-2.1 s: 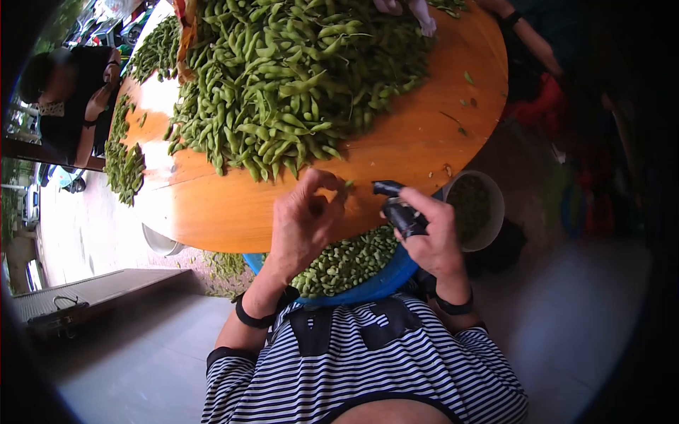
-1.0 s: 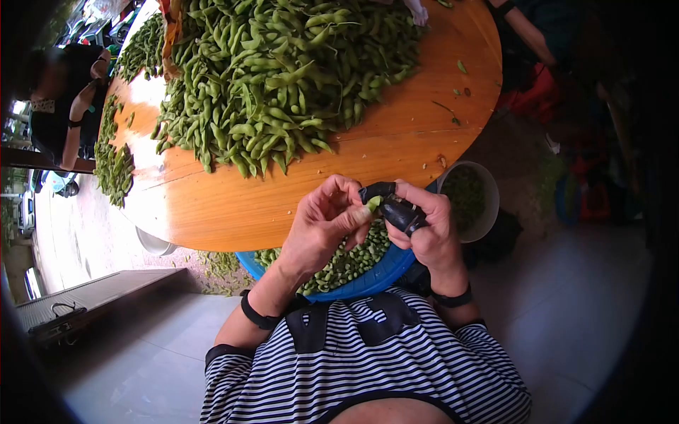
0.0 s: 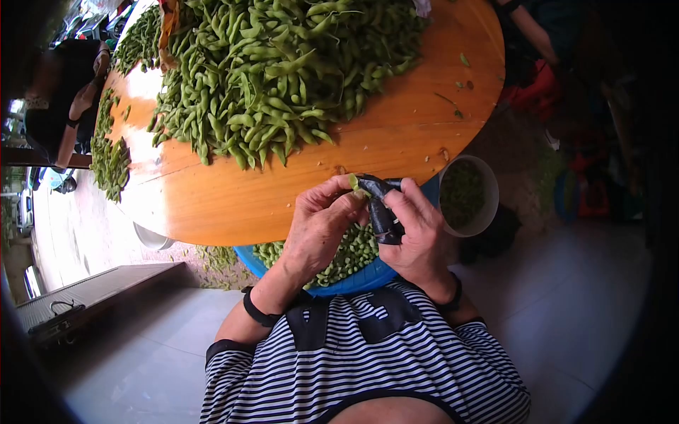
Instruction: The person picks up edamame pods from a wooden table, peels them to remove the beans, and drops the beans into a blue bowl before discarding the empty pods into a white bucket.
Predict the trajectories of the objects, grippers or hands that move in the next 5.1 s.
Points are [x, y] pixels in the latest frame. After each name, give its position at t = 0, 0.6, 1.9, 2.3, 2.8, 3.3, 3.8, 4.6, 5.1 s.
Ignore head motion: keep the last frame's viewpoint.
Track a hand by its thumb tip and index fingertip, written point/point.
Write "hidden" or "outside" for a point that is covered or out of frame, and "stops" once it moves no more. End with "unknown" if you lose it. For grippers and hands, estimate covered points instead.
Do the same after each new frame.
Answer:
green edamame pod: [358, 185] [358, 189] [386, 187] [492, 178] hidden hidden hidden hidden hidden
green edamame pod: hidden hidden hidden hidden hidden hidden [368, 170] [386, 202] [382, 193]
left hand: [359, 194]/[369, 186] [354, 190]/[367, 187] [391, 213]/[398, 205] [383, 246]/[398, 230] [303, 143]/[322, 131] [324, 166]/[332, 137] [365, 198]/[365, 183] [373, 209]/[371, 207] [379, 206]/[372, 198]
right hand: [383, 226]/[382, 192] [384, 223]/[385, 192] [424, 209]/[416, 182] [510, 203]/[515, 177] [497, 192]/[500, 166] [432, 200]/[425, 172] [414, 212]/[394, 184] [412, 215]/[393, 189] [403, 215]/[391, 195]

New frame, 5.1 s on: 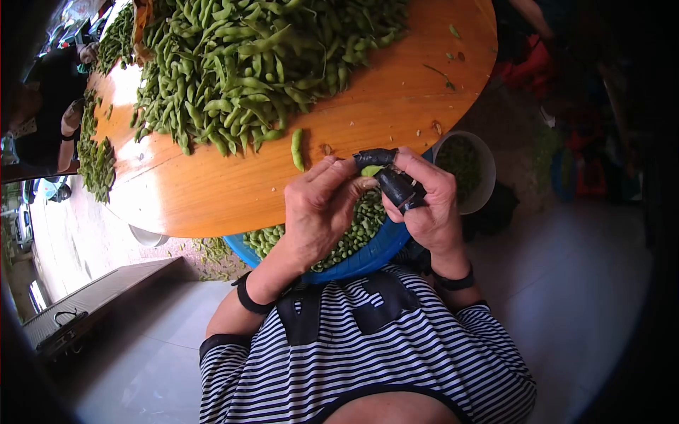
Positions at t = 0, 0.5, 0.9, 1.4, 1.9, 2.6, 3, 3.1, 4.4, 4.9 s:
green edamame pod: [370, 171] [375, 167] [376, 180] [375, 155] [377, 157] [364, 167] [438, 167] [467, 164] hidden hidden
green edamame pod: [297, 149] [297, 149] [297, 149] [297, 149] [297, 149] [297, 149] [297, 149] [297, 149] [378, 166] [372, 168]
left hand: [368, 184]/[360, 176] [367, 169]/[372, 192] [369, 170]/[364, 193] [385, 158]/[382, 173] [371, 161]/[388, 159] [351, 172]/[371, 173] [358, 234]/[385, 218] [319, 187]/[323, 159] [360, 170]/[352, 164] [372, 175]/[363, 161]
right hand: [394, 193]/[380, 172] [408, 189]/[385, 175] [413, 186]/[386, 158] [405, 180]/[396, 153] [409, 178]/[399, 154] [388, 181]/[383, 160] [468, 182]/[456, 164] [501, 187]/[497, 157] [410, 174]/[382, 151] [405, 195]/[384, 165]

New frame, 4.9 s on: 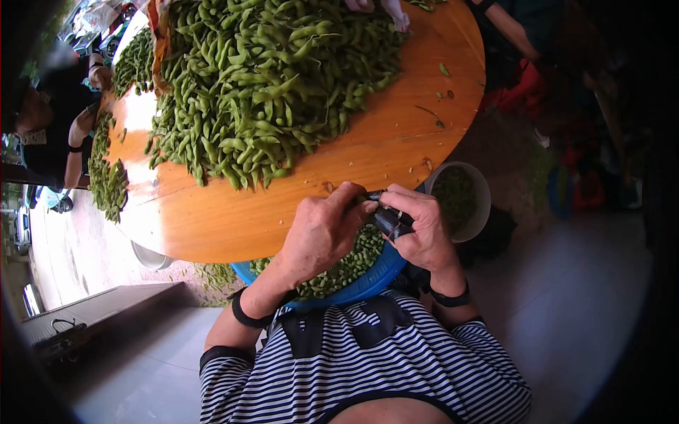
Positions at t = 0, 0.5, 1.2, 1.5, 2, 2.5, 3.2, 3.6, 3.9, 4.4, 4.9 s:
green edamame pod: [368, 204] [361, 191] [378, 198] [394, 203] hidden hidden hidden hidden hidden hidden hidden
green edamame pod: hidden hidden hidden hidden hidden [345, 182] [367, 198] [369, 207] [359, 237] [360, 205] [355, 193]
left hand: [368, 210]/[361, 197] [354, 197]/[370, 177] [360, 205]/[373, 186] [368, 230]/[371, 184] [286, 168]/[281, 163] [333, 202]/[332, 194] [352, 209]/[352, 211] [364, 203]/[354, 187] [361, 209]/[363, 207] [351, 206]/[358, 198] [354, 196]/[368, 176]
right hand: [397, 226]/[378, 201] [379, 220]/[374, 191] [408, 211]/[396, 199] [384, 207]/[390, 186] [498, 203]/[505, 171] [392, 213]/[377, 189] [394, 213]/[368, 192] [387, 229]/[374, 210] [393, 244]/[375, 236] [384, 226]/[375, 201] [360, 227]/[364, 194]

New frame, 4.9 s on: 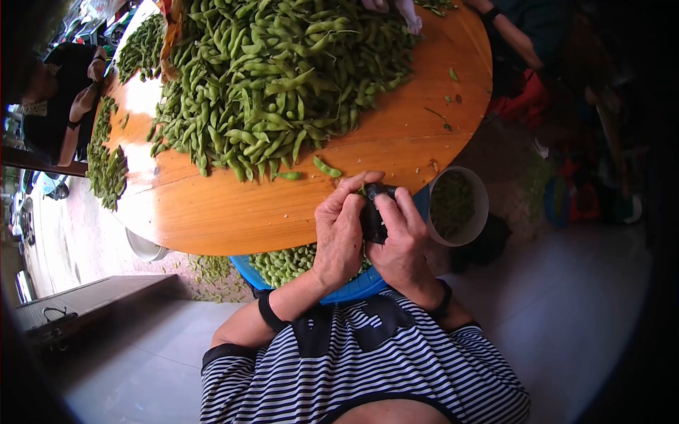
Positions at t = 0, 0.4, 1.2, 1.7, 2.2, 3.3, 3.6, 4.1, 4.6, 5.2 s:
green edamame pod: [364, 190] [367, 193] [421, 201] hidden hidden hidden hidden hidden hidden hidden
green edamame pod: [327, 167] [327, 167] [327, 167] [353, 182] [379, 196] [385, 192] [371, 202] [385, 198] [370, 206] [379, 201]
left hand: [363, 193]/[377, 174] [365, 195]/[381, 188] [383, 228]/[400, 222] [326, 179]/[335, 169] [373, 200]/[371, 202] [359, 200]/[368, 190] [368, 210]/[371, 205] [370, 213]/[383, 217] [342, 226]/[368, 208] [380, 219]/[372, 218]
right hand: [366, 224]/[373, 191] [395, 212]/[389, 191] [447, 213]/[432, 204] [444, 212]/[435, 187] [404, 224]/[391, 196] [418, 206]/[407, 177] [397, 209]/[387, 191] [409, 202]/[392, 181] [411, 199]/[397, 183] [399, 211]/[398, 192]

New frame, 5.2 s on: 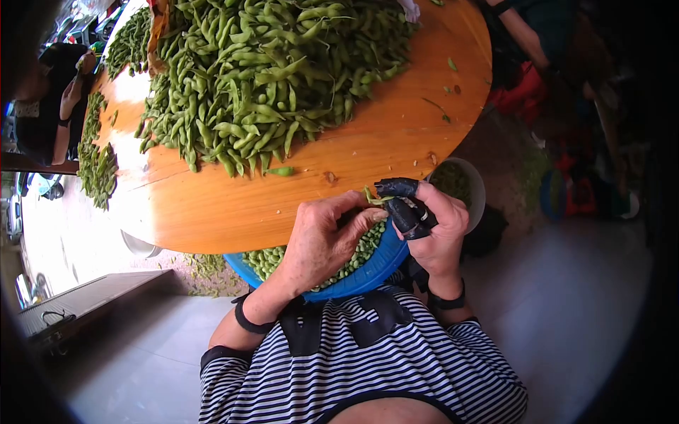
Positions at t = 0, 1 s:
green edamame pod: [375, 198] [374, 220]
left hand: [376, 215]/[368, 214] [369, 231]/[364, 248]
right hand: [396, 206]/[395, 187] [395, 218]/[375, 202]

